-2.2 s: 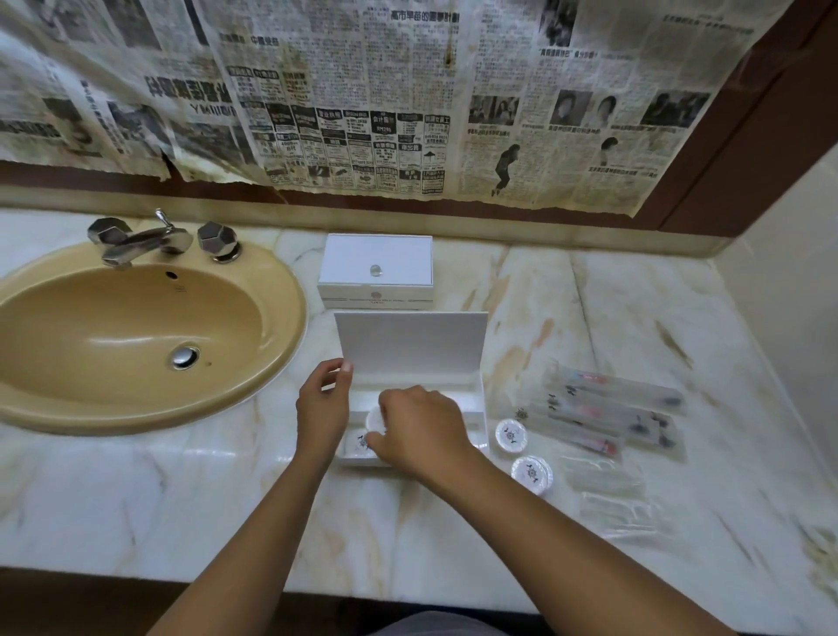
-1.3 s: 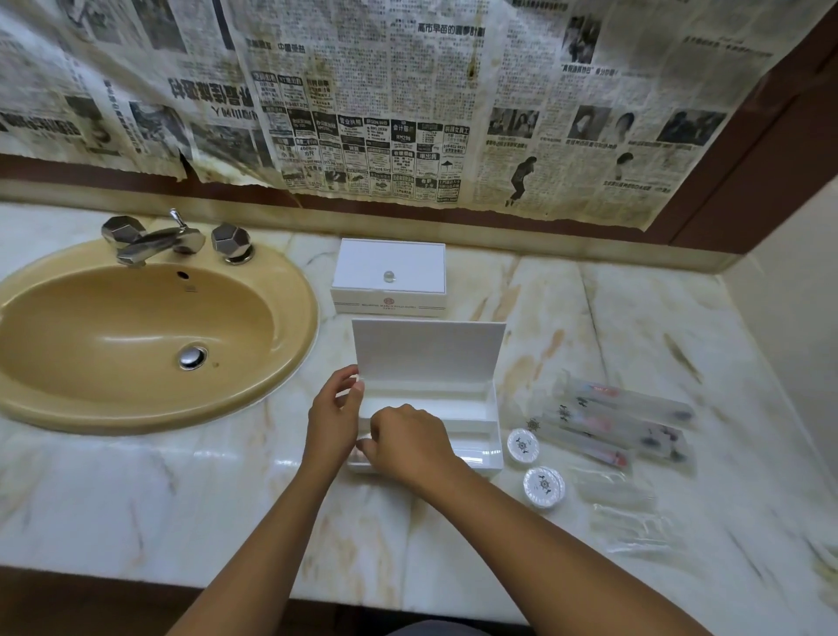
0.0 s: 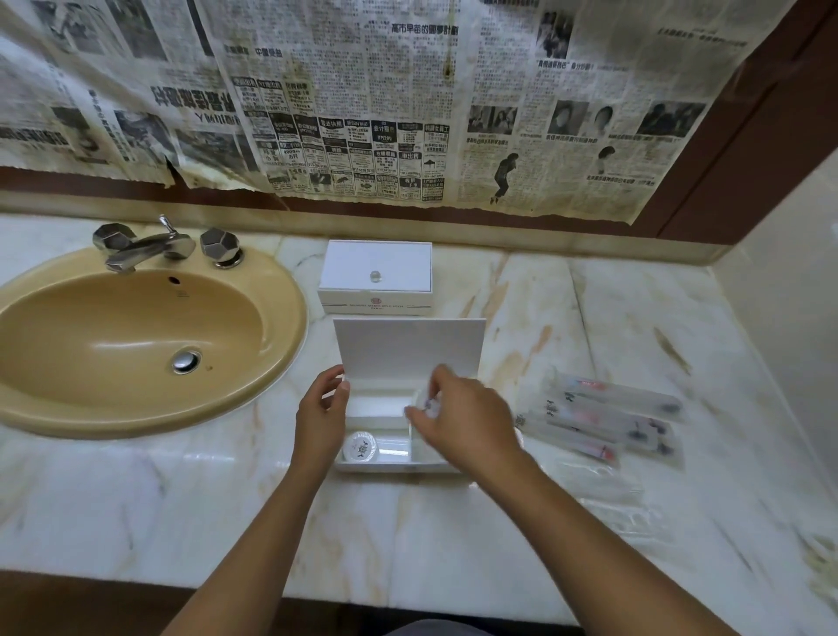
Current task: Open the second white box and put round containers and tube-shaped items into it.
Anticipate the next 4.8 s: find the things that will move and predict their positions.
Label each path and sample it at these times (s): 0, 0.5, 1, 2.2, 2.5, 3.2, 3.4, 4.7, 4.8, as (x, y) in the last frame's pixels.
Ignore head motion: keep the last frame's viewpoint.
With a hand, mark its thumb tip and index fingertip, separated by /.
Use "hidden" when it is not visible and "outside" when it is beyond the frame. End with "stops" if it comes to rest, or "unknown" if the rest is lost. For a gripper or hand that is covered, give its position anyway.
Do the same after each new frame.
round white container: (431, 408) hidden hidden (358, 446) (358, 446) hidden hidden hidden hidden
round white container: hidden (505, 440) (505, 440) (502, 393) (389, 415) (344, 442) (354, 446) stops
round white container: hidden hidden hidden (503, 443) (503, 443) (503, 443) (503, 443) (415, 399) (375, 420)
right hand: (408, 399)/(432, 388) (339, 434)/(360, 423) (352, 431)/(363, 434) (489, 393)/(502, 372) (374, 414)/(397, 408) (337, 440)/(359, 442) (355, 420)/(373, 423) (397, 393)/(421, 393) (361, 415)/(383, 420)

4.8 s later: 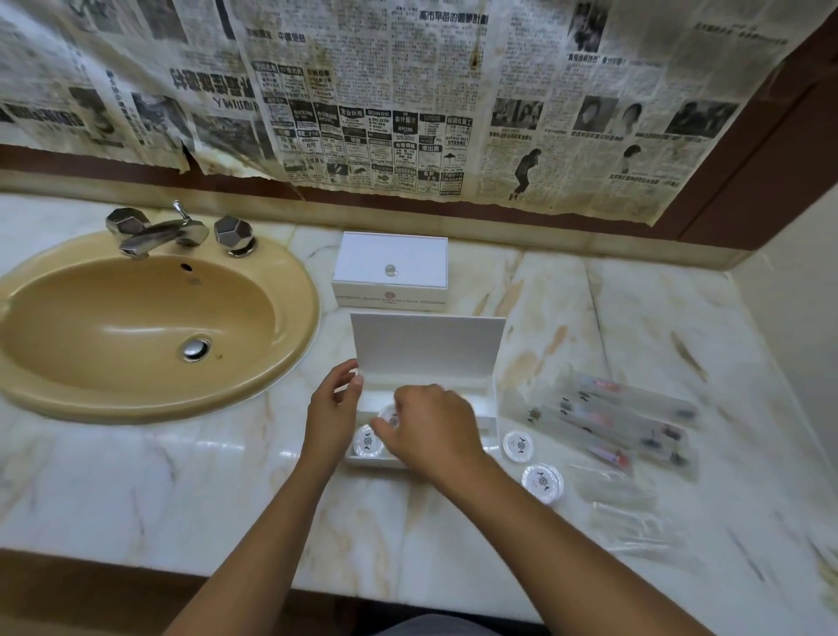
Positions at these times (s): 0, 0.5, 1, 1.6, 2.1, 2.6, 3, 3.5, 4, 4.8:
round white container: (390, 416) (368, 433) (369, 438) (369, 438) (369, 438) hidden hidden hidden hidden hidden
round white container: (519, 446) (519, 446) (519, 446) (510, 438) (483, 379) (365, 437) stops
round white container: (542, 483) (542, 483) (542, 483) (542, 483) (542, 483) (542, 483) (542, 483) (533, 474) (525, 467) (513, 417)
right hand: (376, 410)/(398, 416) (361, 425)/(383, 427) (392, 400)/(403, 400) (507, 442)/(507, 417) (469, 380)/(483, 361) (350, 434)/(364, 410) (358, 437)/(370, 433) (509, 470)/(514, 420) (529, 475)/(521, 465) (498, 420)/(507, 386)

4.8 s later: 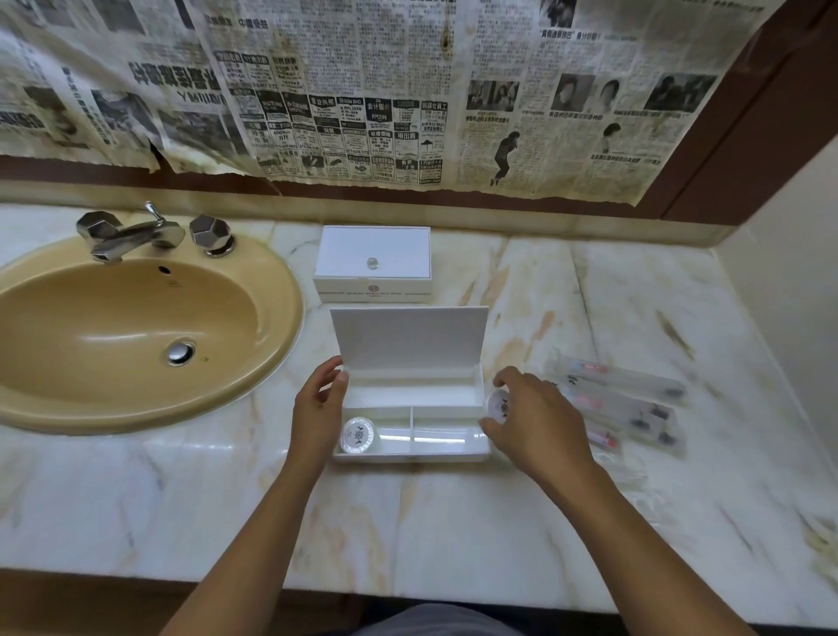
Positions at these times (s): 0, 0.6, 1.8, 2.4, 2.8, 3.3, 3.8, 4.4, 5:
round white container: (499, 407) (378, 431) (394, 439) (394, 439) (394, 439) hidden hidden hidden hidden
round white container: hidden (505, 447) (505, 447) (501, 433) (510, 411) (395, 428) hidden hidden (392, 439)
right hand: (486, 409)/(494, 374) (374, 427)/(386, 412) (470, 381)/(458, 367) (501, 441)/(497, 418) (498, 414)/(509, 390) (386, 431)/(388, 402) (397, 426)/(388, 413) (392, 426)/(382, 408) (491, 399)/(485, 372)

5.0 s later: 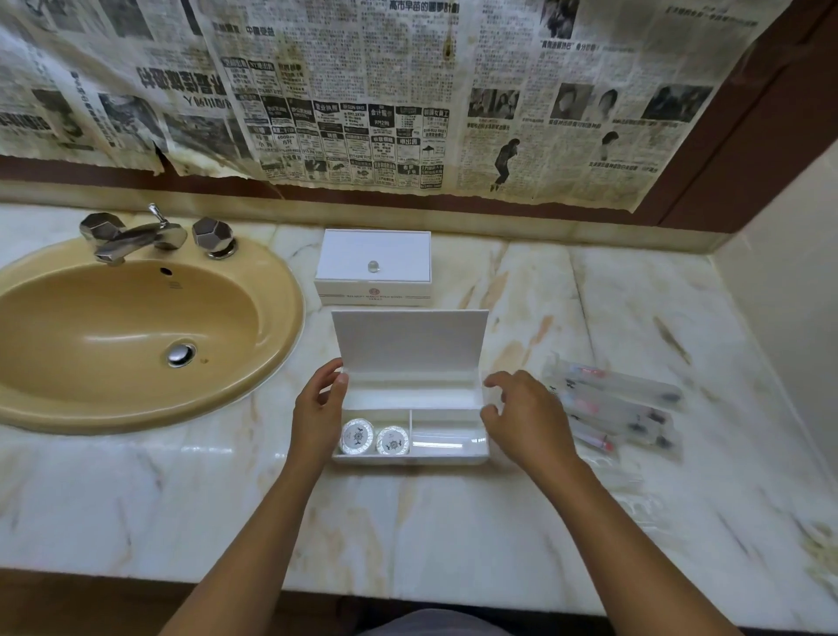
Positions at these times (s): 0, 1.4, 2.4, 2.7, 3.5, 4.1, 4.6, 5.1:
round white container: hidden (508, 447) (508, 447) (508, 447) (498, 435) (482, 363) (383, 434) (380, 437)
right hand: (490, 402)/(485, 375) (396, 425)/(389, 419) (392, 426)/(380, 413) (386, 412)/(384, 407) (498, 446)/(494, 419) (470, 366)/(478, 348) (378, 430)/(380, 414) (404, 432)/(396, 428)

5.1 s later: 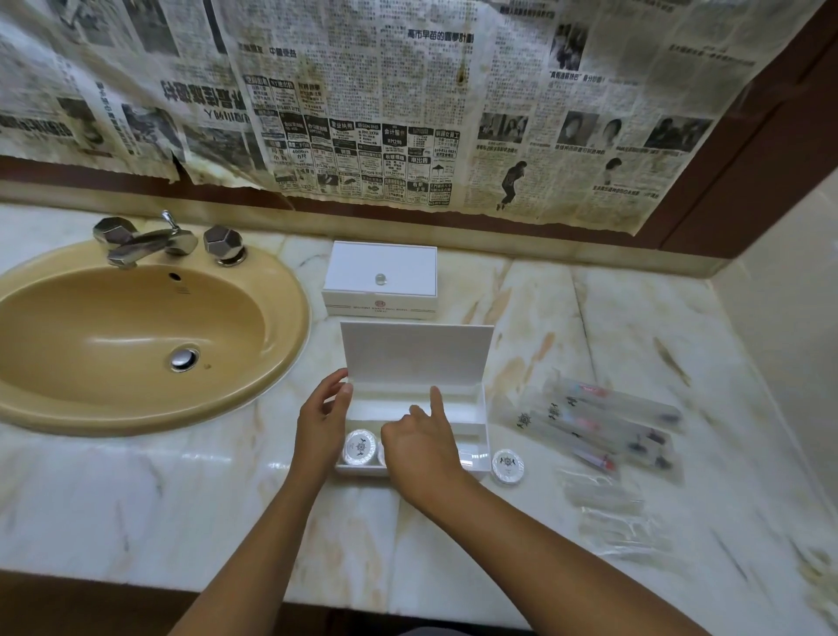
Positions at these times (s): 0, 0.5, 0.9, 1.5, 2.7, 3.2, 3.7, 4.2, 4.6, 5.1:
round white container: (508, 466) (508, 466) (505, 462) (502, 456) (384, 444) (390, 450) stops
round white container: hidden hidden hidden hidden (506, 469) (506, 469) (506, 469) (502, 464) (499, 461) (508, 420)
right hand: (407, 444)/(399, 440) (385, 442)/(388, 442) (461, 387)/(454, 366) (505, 464)/(499, 435) (375, 438)/(393, 423) (413, 437)/(403, 441) (407, 439)/(398, 435) (489, 415)/(480, 401) (498, 470)/(494, 445) (500, 418)/(507, 397)

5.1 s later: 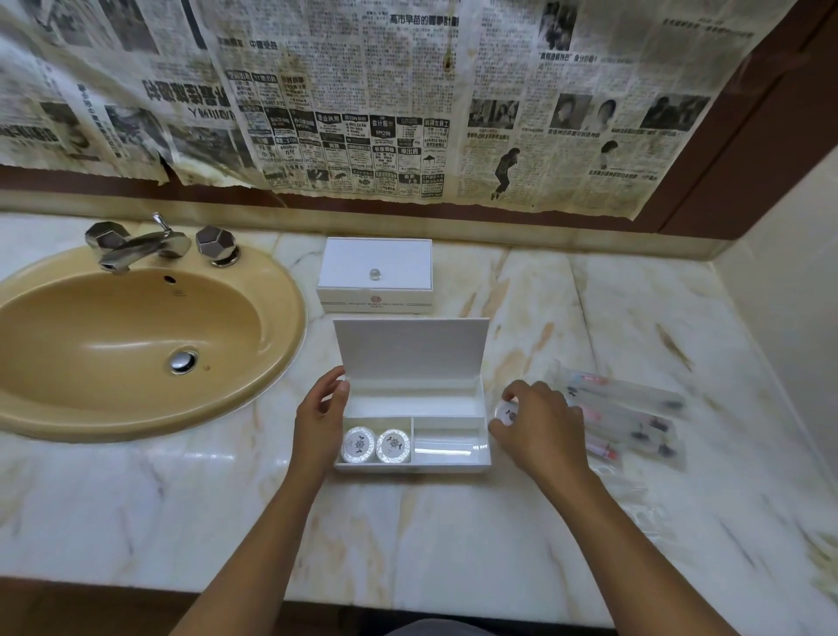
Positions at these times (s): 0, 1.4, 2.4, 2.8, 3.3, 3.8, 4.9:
round white container: (507, 413) (383, 443) (393, 445) stops
toothbrush in translucent wrapper: (619, 392) (619, 392) (619, 392) (612, 388) (587, 387) (596, 389) (440, 316)
right hand: (499, 411)/(505, 390) (393, 434)/(391, 415) (555, 427)/(553, 351) (550, 405)/(541, 363) (498, 404)/(508, 354) (556, 385)/(541, 383) (440, 313)/(430, 303)

